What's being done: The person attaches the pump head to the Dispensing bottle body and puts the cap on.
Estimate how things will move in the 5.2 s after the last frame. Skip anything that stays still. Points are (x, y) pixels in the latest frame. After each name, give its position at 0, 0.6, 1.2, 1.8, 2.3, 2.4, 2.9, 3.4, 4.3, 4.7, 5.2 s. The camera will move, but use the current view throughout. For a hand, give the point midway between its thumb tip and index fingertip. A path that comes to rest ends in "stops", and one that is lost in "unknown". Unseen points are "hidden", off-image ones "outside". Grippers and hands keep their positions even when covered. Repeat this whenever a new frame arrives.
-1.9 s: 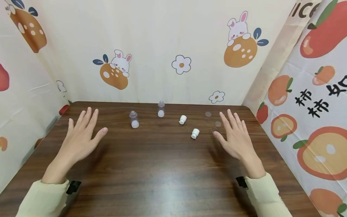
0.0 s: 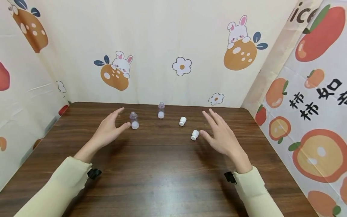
clear purple-tinted bottle body: (134, 121) (134, 121) (134, 121) (134, 120) (135, 120) (134, 120) (135, 120) (140, 120) (145, 121) (148, 122) (150, 125)
left hand: (126, 116) (130, 116) (134, 117) (136, 119) (136, 121) (136, 120) (138, 121) (142, 121) (148, 122) (150, 123) (152, 126)
right hand: (202, 122) (196, 124) (195, 124) (195, 125) (194, 125) (194, 125) (193, 125) (193, 125) (192, 127) (193, 130) (193, 134)

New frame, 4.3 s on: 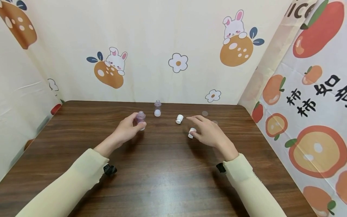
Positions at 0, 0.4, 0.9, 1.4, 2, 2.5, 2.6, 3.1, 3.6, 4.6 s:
clear purple-tinted bottle body: (141, 120) (143, 121) (146, 123) (148, 126) (150, 127) (151, 128) (151, 128) (153, 128) (153, 127) (149, 127)
white pump head: (192, 133) (192, 133) (192, 133) (192, 133) (190, 133) (189, 133) (189, 133) (186, 129) (187, 125) (179, 124)
left hand: (144, 120) (146, 122) (148, 125) (151, 127) (152, 129) (154, 130) (154, 130) (156, 131) (156, 130) (150, 128)
right hand: (189, 125) (190, 129) (190, 133) (190, 135) (189, 133) (190, 134) (190, 135) (185, 130) (184, 127) (178, 124)

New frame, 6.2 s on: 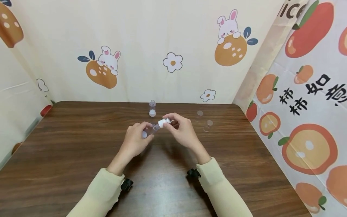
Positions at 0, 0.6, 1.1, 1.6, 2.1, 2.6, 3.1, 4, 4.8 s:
right hand: (163, 122) (161, 123) (160, 125) stops

